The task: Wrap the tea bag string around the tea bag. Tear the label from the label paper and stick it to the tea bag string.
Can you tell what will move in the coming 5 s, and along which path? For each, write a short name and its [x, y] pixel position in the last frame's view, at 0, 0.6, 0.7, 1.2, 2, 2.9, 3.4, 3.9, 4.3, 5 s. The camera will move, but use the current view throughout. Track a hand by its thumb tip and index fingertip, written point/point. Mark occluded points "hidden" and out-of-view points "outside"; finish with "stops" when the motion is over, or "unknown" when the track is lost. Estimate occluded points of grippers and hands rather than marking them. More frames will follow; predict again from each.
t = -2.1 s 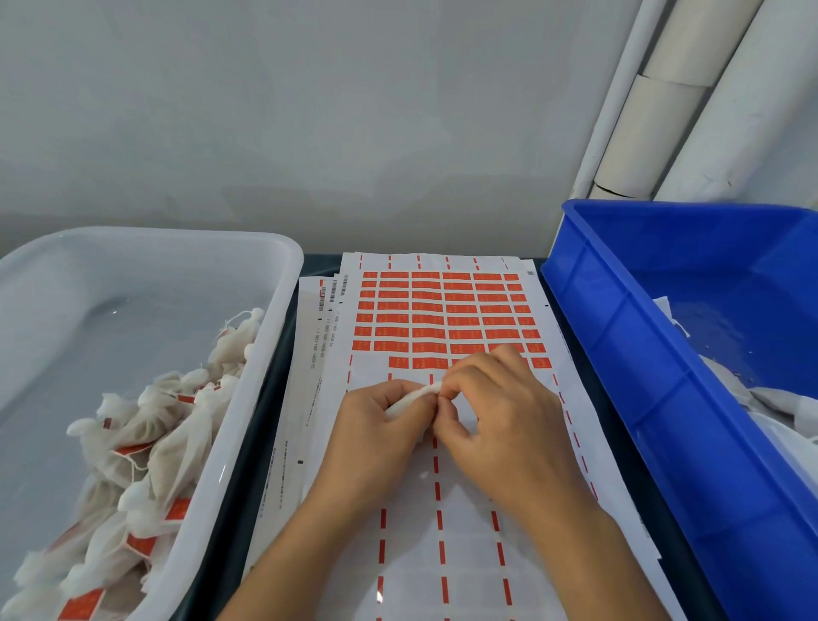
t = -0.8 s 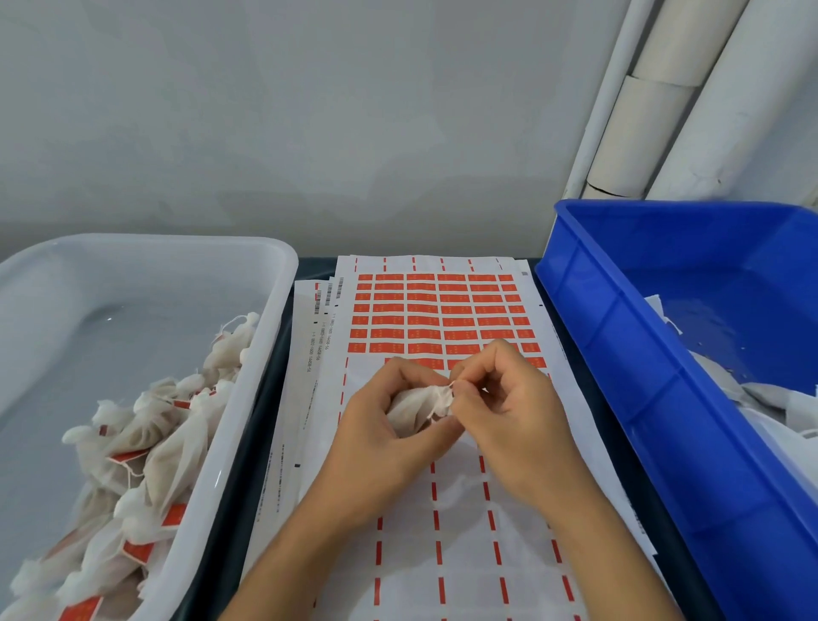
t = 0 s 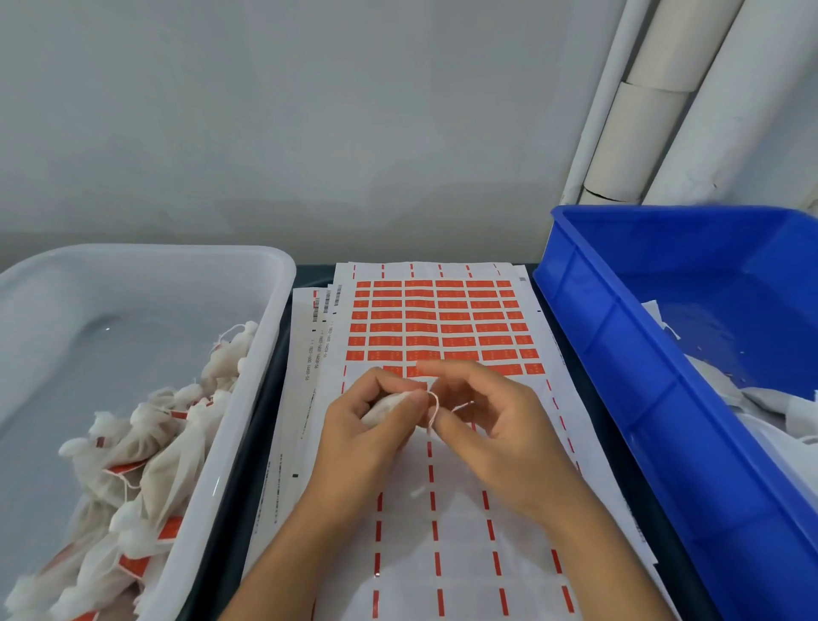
white tea bag with string: [391, 408] [406, 414] [401, 407] [405, 406] [408, 430] [370, 419] [370, 418] [368, 428] [370, 424] [323, 398]
sheet of red labels: [450, 425] [450, 425] [450, 425] [450, 425] [450, 425] [443, 420] [442, 419] [437, 419] [430, 413] [436, 407]
left hand: [425, 396]/[428, 402] [416, 391]/[431, 397] [418, 393]/[435, 385] [425, 389]/[443, 376] [442, 403]/[444, 421] [347, 365]/[354, 370] [343, 365]/[350, 371] [353, 367]/[360, 375] [350, 369]/[359, 376] [338, 363]/[335, 370]
right hand: [428, 406]/[418, 366] [440, 386]/[438, 386] [449, 381]/[448, 382] [479, 366]/[473, 375] [467, 371]/[461, 379] [370, 383]/[415, 358] [372, 387]/[413, 364] [372, 395]/[417, 362] [374, 386]/[406, 371] [381, 396]/[428, 341]

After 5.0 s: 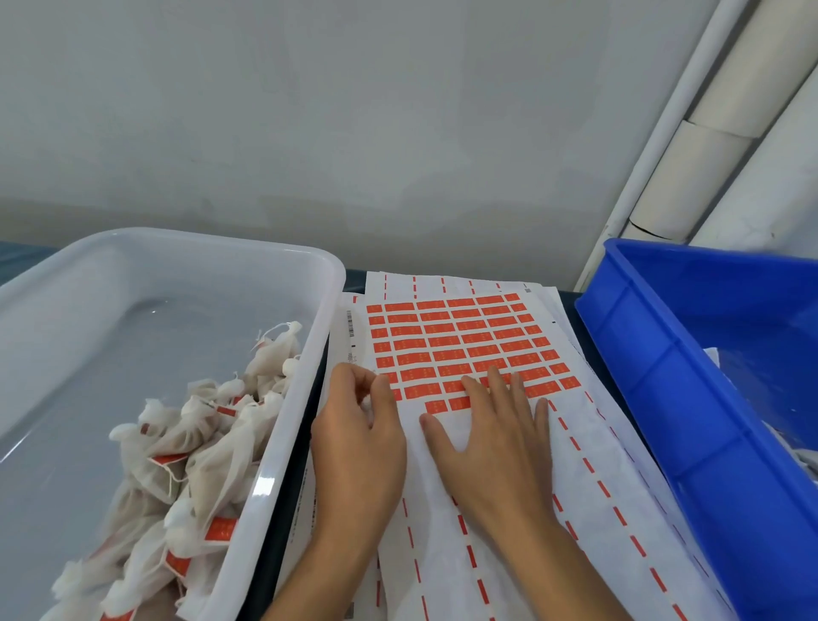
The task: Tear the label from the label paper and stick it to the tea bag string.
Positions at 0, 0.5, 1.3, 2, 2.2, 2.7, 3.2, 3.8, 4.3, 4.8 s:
white tea bag with string: [368, 410] [414, 429] [417, 434] [414, 437] [411, 433] [403, 450] [396, 466] [381, 485] [397, 481] [396, 479]
sheet of red labels: [483, 433] [476, 431] [479, 431] [483, 431] [483, 430] [487, 424] [493, 414] [488, 413] [488, 410] [481, 408]
red label: [446, 405] [446, 405] [442, 404] [438, 404] [439, 403] hidden hidden [486, 358] stops
left hand: [386, 376]/[383, 383] [403, 378]/[407, 389] [404, 385]/[410, 400] [400, 381]/[405, 394] [387, 375]/[392, 391] [363, 375]/[372, 388] [411, 383]/[360, 369] [427, 392]/[432, 386] [430, 394]/[435, 374] [423, 393]/[428, 369]
right hand: [426, 414]/[471, 362] [416, 408]/[458, 374] [423, 392]/[440, 395] [432, 392]/[444, 400] [418, 393]/[443, 388] [426, 384]/[439, 386] [443, 372]/[454, 375] [466, 379]/[456, 371] [461, 377]/[465, 381] [462, 377]/[459, 386]

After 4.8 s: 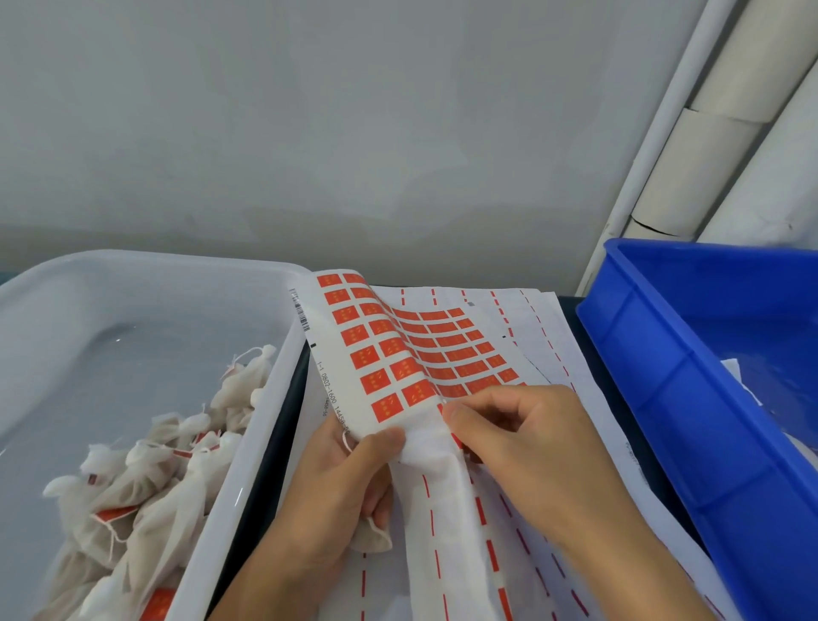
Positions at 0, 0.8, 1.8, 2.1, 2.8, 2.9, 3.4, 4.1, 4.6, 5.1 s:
white tea bag with string: [371, 534] [373, 471] [424, 480] [421, 469] [406, 462] [406, 463] [425, 491] [436, 517] [417, 480] [419, 481]
sheet of red labels: [465, 448] [485, 453] [484, 453] [480, 469] [470, 485] [469, 485] [475, 482] stops
red label: [450, 416] hidden [428, 438] [429, 434] [435, 435] [435, 438] [495, 399] [489, 440] [474, 454] [472, 447]
left hand: [401, 429]/[408, 399] [391, 429]/[392, 413] [411, 450]/[421, 409] [408, 441]/[415, 405] [432, 444]/[397, 399] [423, 441]/[401, 425] [410, 427]/[418, 443] [442, 436]/[455, 451] [450, 444]/[472, 463] [453, 446]/[478, 466]
right hand: [445, 409]/[443, 419] [417, 422]/[427, 419] [432, 419]/[438, 426] [437, 423]/[437, 433] [440, 422]/[443, 428] [444, 420]/[445, 429] [510, 386]/[504, 395] [492, 451]/[495, 440] [485, 452]/[479, 439] [480, 445]/[477, 439]

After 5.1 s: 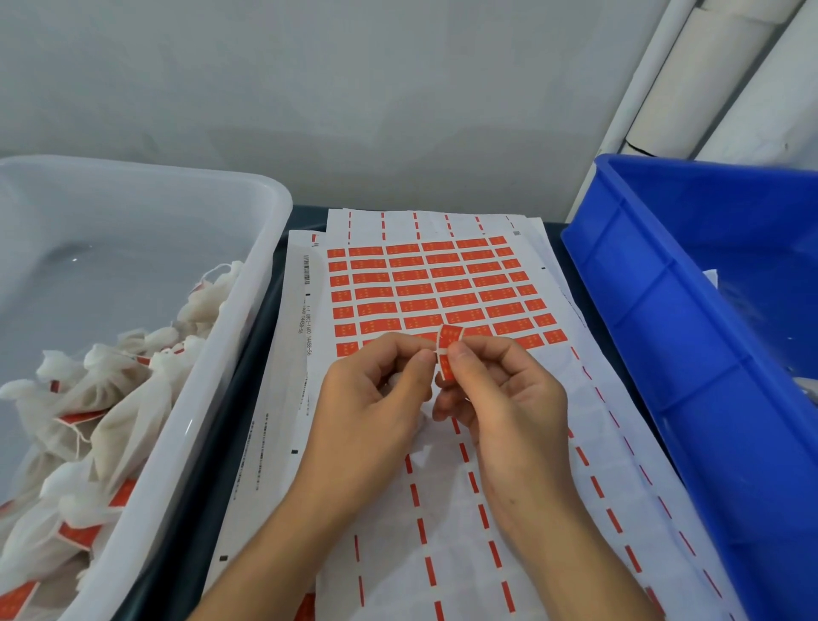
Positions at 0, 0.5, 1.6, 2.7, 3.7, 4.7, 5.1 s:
white tea bag with string: [392, 383] [413, 417] [397, 423] [385, 382] [392, 396] [378, 381] [378, 380]
red label: [447, 351] [446, 345] [428, 347] [447, 364] [447, 366] [448, 372] [450, 372]
left hand: [428, 350]/[452, 367] [432, 348]/[453, 365] [411, 341]/[429, 369] [428, 355]/[436, 365] [447, 369]/[446, 348] [442, 363]/[437, 360] [441, 361]/[434, 364]
right hand: [455, 349]/[452, 343] [450, 351]/[451, 342] [446, 360]/[435, 350] [458, 364]/[449, 352] [462, 352]/[460, 358] [467, 350]/[459, 347] [467, 349]/[459, 348]

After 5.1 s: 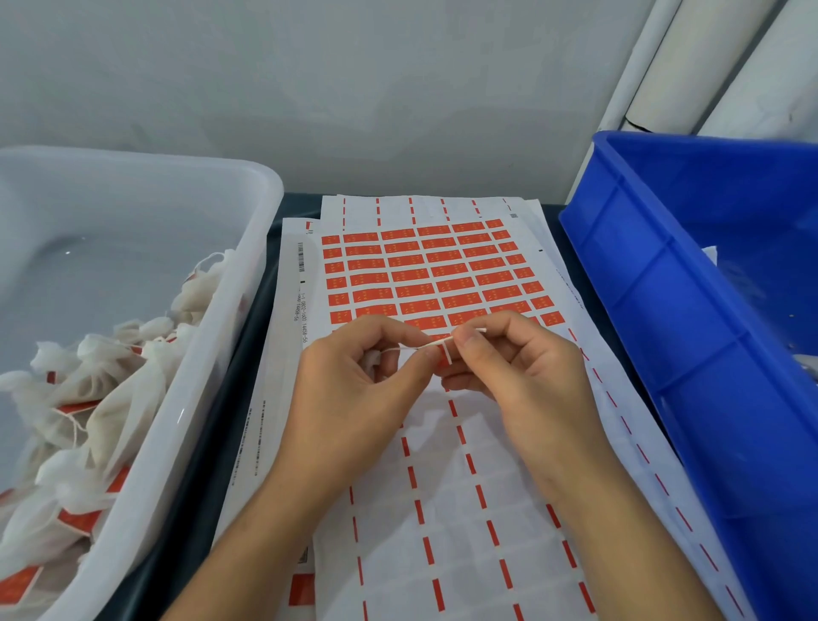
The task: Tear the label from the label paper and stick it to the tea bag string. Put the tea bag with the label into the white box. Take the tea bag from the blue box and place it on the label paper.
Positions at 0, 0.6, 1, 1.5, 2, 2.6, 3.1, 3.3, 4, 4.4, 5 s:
white tea bag with string: [372, 364] [374, 365] [379, 369] [368, 369] [37, 354] hidden hidden hidden [117, 315] stops
red label: [445, 355] [437, 361] [442, 365] [426, 359] [75, 308] hidden hidden hidden [153, 316] stops
white tea bag with string: [711, 255] [711, 255] [711, 255] [711, 255] [711, 255] [711, 255] [711, 255] [711, 255] [715, 262] [757, 182] [404, 313]
left hand: [436, 344]/[428, 347] [421, 341]/[427, 356] [426, 345]/[427, 357] [400, 339]/[402, 354] outside/[9, 265] [117, 260]/[149, 248] [546, 393]/[561, 377] [551, 384]/[559, 356] [566, 384]/[555, 338] [557, 377]/[553, 335] [384, 303]/[394, 290]
right hand: [462, 331]/[453, 330] [445, 349]/[436, 331] [444, 347]/[435, 341] [428, 342]/[428, 335] [37, 277]/[9, 280] [158, 259]/[145, 252] [540, 392]/[531, 387] [539, 345]/[541, 354] [719, 262]/[723, 275] [816, 135]/[810, 160] [441, 291]/[436, 290]

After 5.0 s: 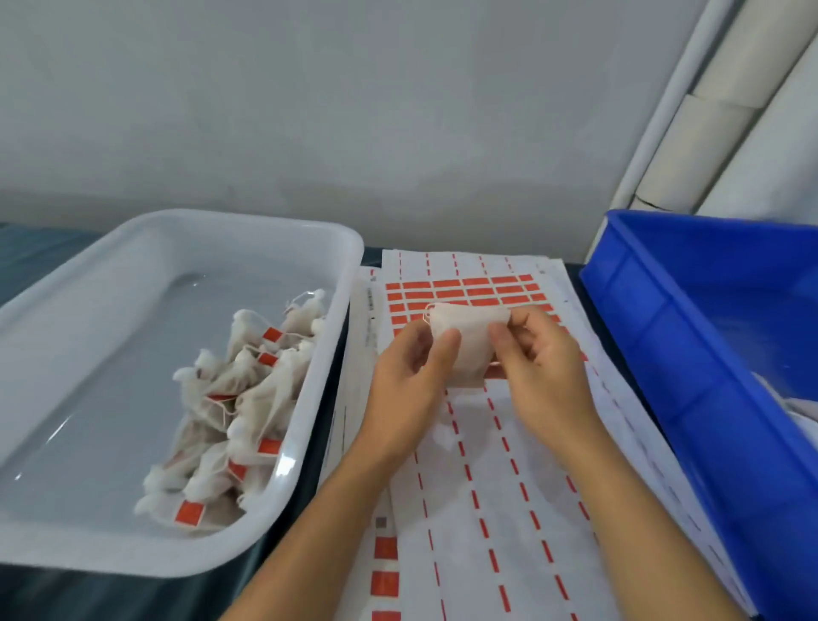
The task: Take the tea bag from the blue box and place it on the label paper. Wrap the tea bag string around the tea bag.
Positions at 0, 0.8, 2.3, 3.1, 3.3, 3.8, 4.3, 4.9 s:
white tea bag with string: [467, 339] [450, 376] [464, 376] [466, 390] [470, 390] [479, 398] [475, 398] [476, 388]
left hand: [453, 331]/[456, 323] [472, 361]/[467, 366] [456, 344]/[461, 375] [454, 353]/[460, 375] [460, 356]/[462, 377] [476, 358]/[483, 372] [478, 368]/[488, 374] [480, 369]/[495, 386]
right hand: [493, 326]/[488, 325] [444, 329]/[438, 327] [519, 295]/[512, 277] [529, 300]/[521, 290] [525, 326]/[503, 297] [485, 366]/[467, 350] [488, 367]/[475, 349] [508, 352]/[502, 353]

